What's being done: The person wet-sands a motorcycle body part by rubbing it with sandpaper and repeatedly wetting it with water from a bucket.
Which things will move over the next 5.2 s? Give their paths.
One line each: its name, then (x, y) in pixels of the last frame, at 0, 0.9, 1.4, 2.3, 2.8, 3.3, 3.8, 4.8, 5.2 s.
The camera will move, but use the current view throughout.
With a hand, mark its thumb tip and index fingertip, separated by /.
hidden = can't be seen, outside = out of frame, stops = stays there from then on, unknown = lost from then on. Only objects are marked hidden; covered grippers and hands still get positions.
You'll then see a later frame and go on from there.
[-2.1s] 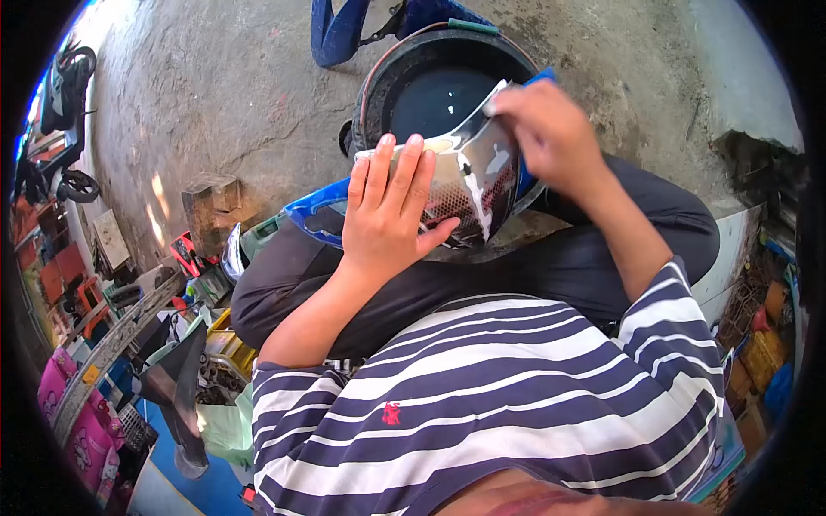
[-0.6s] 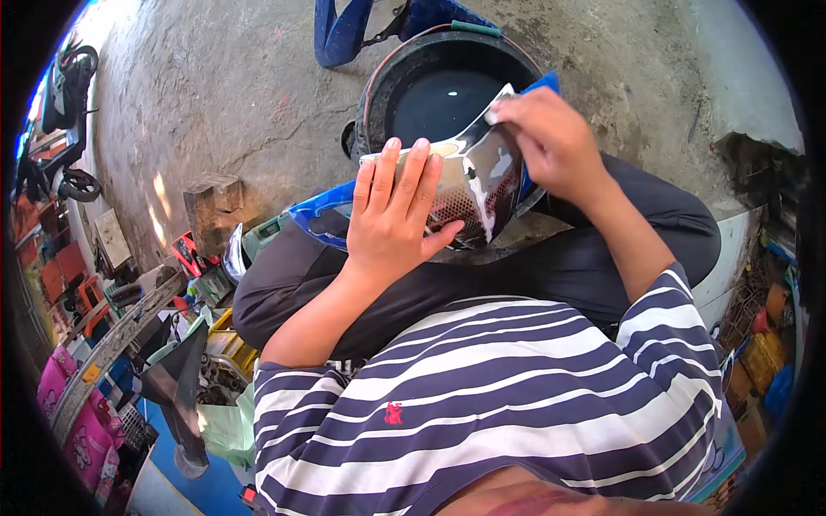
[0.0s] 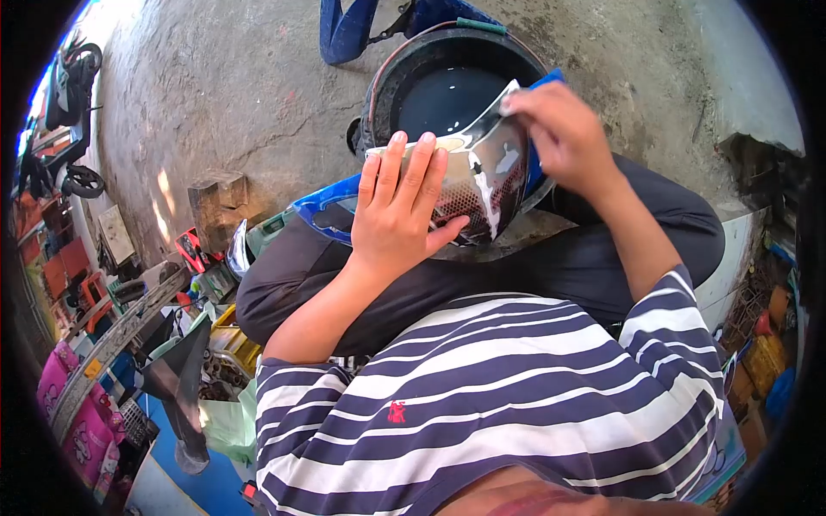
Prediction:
small piece of sandpaper: (505, 107) (501, 117) (504, 112) (514, 94) (514, 93) (511, 101) (513, 93) (514, 85) (507, 106)
right hand: (529, 118)/(513, 104) (527, 123)/(507, 107) (530, 117)/(508, 107) (538, 107)/(515, 97) (537, 102)/(520, 93) (530, 109)/(512, 100) (535, 105)/(519, 98) (535, 97)/(517, 88) (529, 109)/(512, 102)

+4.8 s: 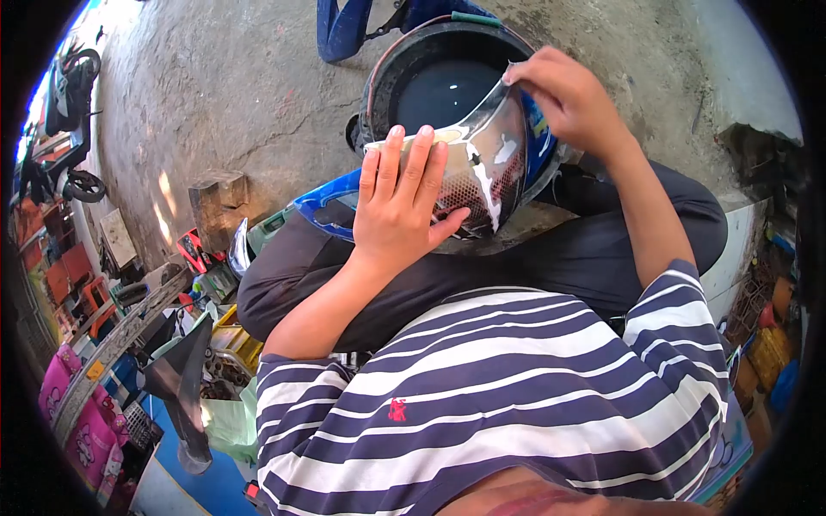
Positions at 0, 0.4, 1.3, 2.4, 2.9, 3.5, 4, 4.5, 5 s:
small piece of sandpaper: (510, 74) (503, 94) (510, 76) (501, 91) (507, 78) (492, 104) (508, 88) (517, 80) (500, 98)
right hand: (531, 85)/(513, 76) (525, 96)/(508, 90) (534, 90)/(513, 80) (519, 103)/(507, 92) (526, 95)/(511, 85) (509, 119)/(497, 105) (524, 101)/(511, 88) (532, 91)/(524, 77) (513, 111)/(504, 99)

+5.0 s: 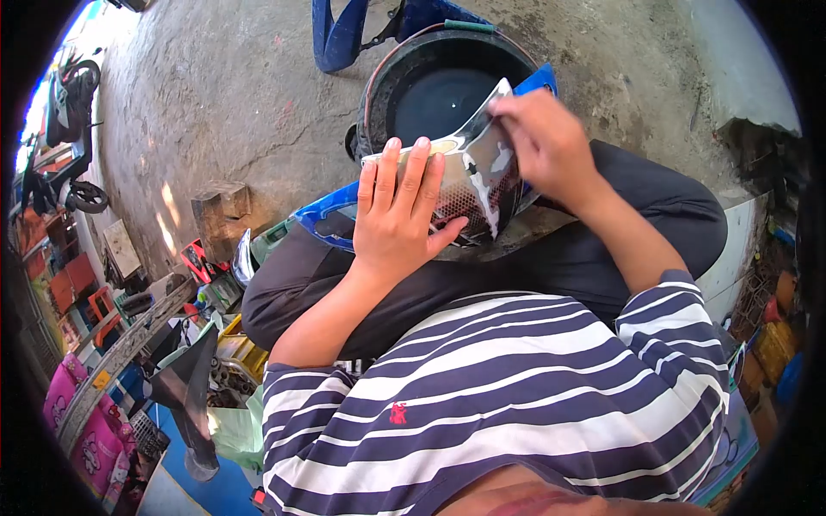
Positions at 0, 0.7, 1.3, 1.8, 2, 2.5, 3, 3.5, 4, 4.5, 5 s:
small piece of sandpaper: (493, 107) (479, 132) (480, 126) (474, 144) (497, 103) (491, 122) (468, 158) (463, 160) (462, 159) (467, 152) (470, 149)
right hand: (507, 120)/(497, 108) (498, 147)/(478, 133) (498, 138)/(494, 125) (499, 154)/(485, 136) (508, 140)/(492, 115) (506, 149)/(491, 128) (496, 167)/(473, 151) (488, 173)/(472, 155) (491, 163)/(472, 155) (496, 158)/(468, 142) (503, 158)/(470, 143)

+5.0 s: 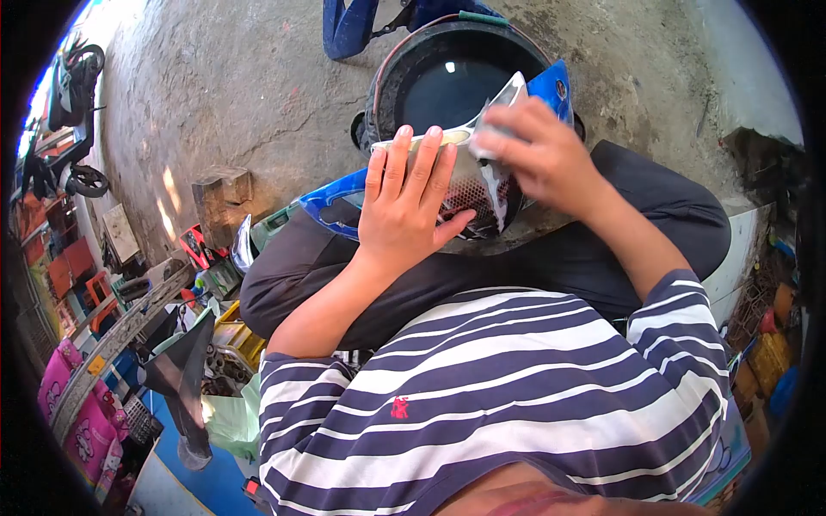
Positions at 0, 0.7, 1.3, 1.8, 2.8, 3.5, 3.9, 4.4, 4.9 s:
small piece of sandpaper: (483, 139) (494, 112) (483, 140) (478, 148) (480, 149) (484, 110) (483, 136) (481, 114) (481, 125)

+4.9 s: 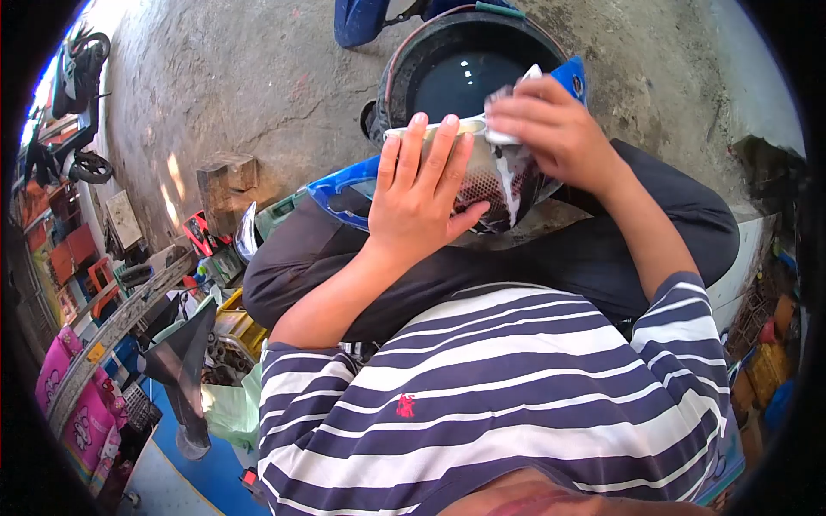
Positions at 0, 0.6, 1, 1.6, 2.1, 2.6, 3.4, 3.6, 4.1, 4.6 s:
small piece of sandpaper: (498, 117) (497, 109) (500, 115) (500, 109) (503, 117) (500, 147) (501, 146) (504, 111) (505, 105) (501, 131)
right hand: (525, 139)/(493, 124) (526, 139)/(494, 122) (527, 140)/(495, 125) (528, 139)/(496, 121) (530, 141)/(499, 126) (530, 155)/(497, 141) (527, 157)/(499, 141) (525, 141)/(500, 122) (530, 138)/(501, 120) (527, 148)/(496, 131)

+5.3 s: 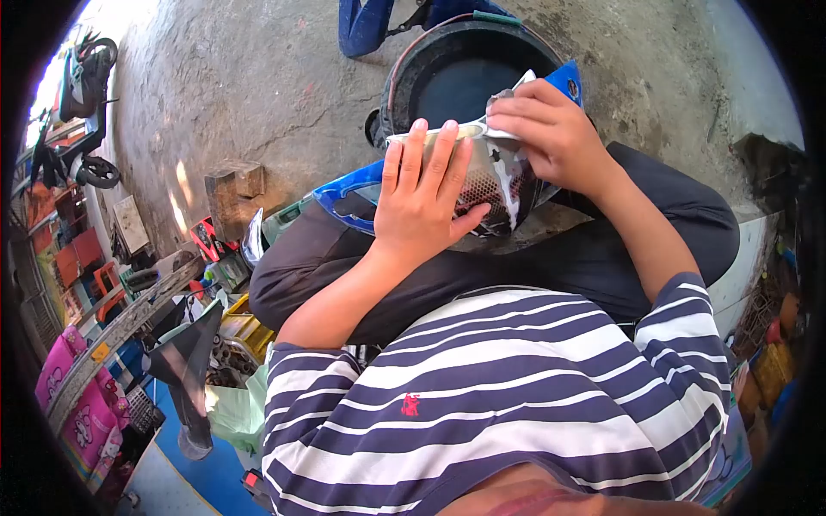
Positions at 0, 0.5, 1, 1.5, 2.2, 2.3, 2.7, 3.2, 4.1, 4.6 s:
small piece of sandpaper: (499, 116) (498, 126) (496, 144) (497, 121) (500, 142) (496, 116) (496, 124) (498, 113) (497, 134) (485, 117)
right hand: (524, 143)/(494, 125) (524, 149)/(495, 131) (521, 157)/(492, 138) (520, 146)/(490, 127) (526, 149)/(494, 134) (524, 143)/(491, 124) (523, 150)/(487, 130) (520, 139)/(491, 119) (516, 148)/(494, 126) (502, 143)/(487, 127)

